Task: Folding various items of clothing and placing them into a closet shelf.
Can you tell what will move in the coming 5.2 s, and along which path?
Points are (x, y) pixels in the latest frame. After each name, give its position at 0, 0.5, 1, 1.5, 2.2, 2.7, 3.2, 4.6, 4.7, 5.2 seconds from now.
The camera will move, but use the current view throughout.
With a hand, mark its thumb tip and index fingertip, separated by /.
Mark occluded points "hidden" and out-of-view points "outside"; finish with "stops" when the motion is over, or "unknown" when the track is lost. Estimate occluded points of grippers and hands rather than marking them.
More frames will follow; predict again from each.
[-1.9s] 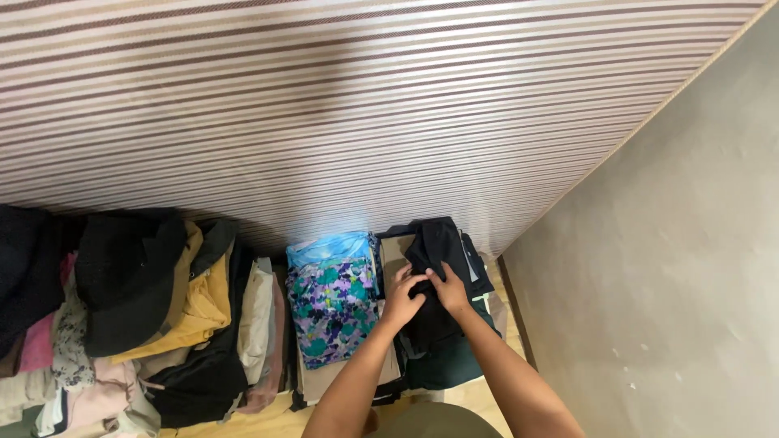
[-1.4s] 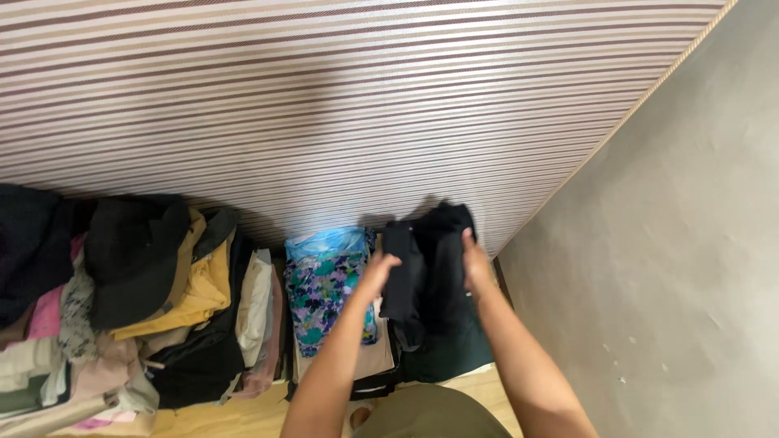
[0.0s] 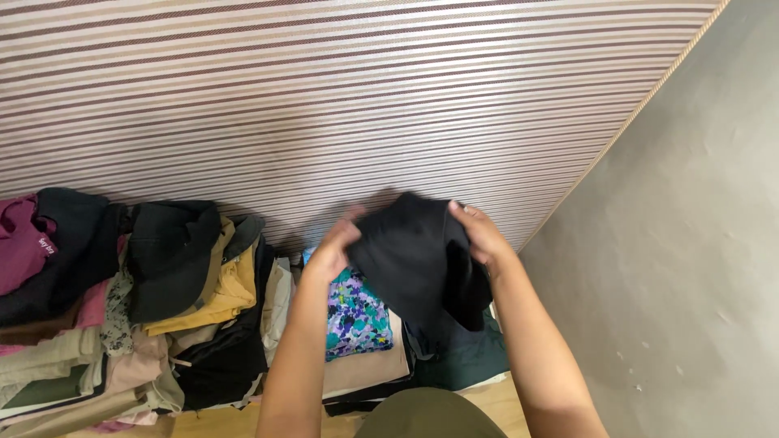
black shorts: (416, 258) (405, 244) (396, 232) (385, 240) (406, 284) (381, 287) (400, 274) (386, 256) (383, 261) (362, 273)
left hand: (355, 231)/(361, 211) (355, 211)/(360, 202) (338, 188)/(315, 174) (342, 229)/(340, 212) (388, 283)/(390, 252) (370, 249)/(379, 264) (416, 301)/(425, 276) (398, 312)/(392, 254) (400, 305)/(393, 255) (345, 271)/(358, 271)
right hand: (448, 206)/(439, 218) (454, 224)/(456, 227) (453, 195)/(474, 186) (440, 225)/(445, 211) (397, 220)/(397, 222) (432, 230)/(439, 227) (417, 237)/(407, 244) (401, 235)/(385, 245) (398, 236)/(383, 248) (378, 242)/(367, 251)

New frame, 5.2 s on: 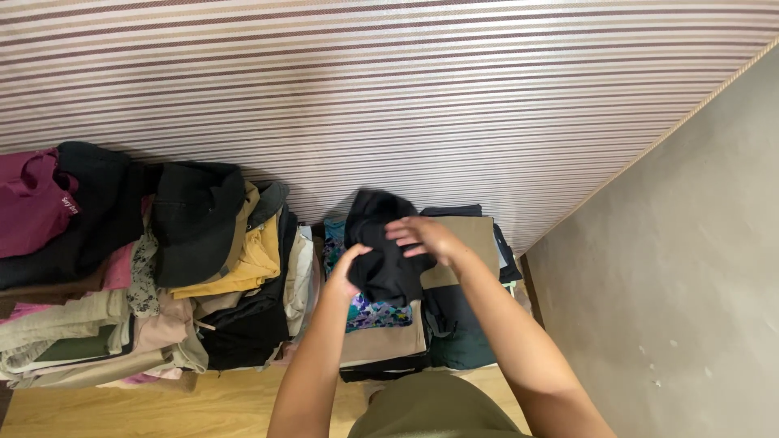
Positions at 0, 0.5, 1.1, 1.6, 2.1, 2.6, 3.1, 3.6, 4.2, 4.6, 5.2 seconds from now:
black shorts: (385, 249) (376, 238) (389, 261) (396, 269) (421, 249) (452, 242) (465, 220) (459, 230) (462, 231) (473, 221) (508, 224)
left hand: (368, 246)/(380, 247) (350, 251)/(366, 247) (372, 279)/(354, 267) (375, 277)/(353, 267) (396, 245)/(368, 223) (443, 214)/(451, 196) (407, 164)/(389, 134) (467, 199)/(437, 141) (472, 221)/(435, 154) (383, 170)/(402, 139) (431, 212)/(425, 204)
right hand: (404, 220)/(391, 228) (430, 224)/(408, 229) (416, 263)/(416, 246) (406, 258)/(418, 250) (456, 234)/(463, 229) (472, 212)/(473, 191) (543, 194)/(556, 166) (450, 229)/(458, 194) (472, 214)/(484, 166) (581, 176)/(575, 159) (640, 142)/(628, 144)

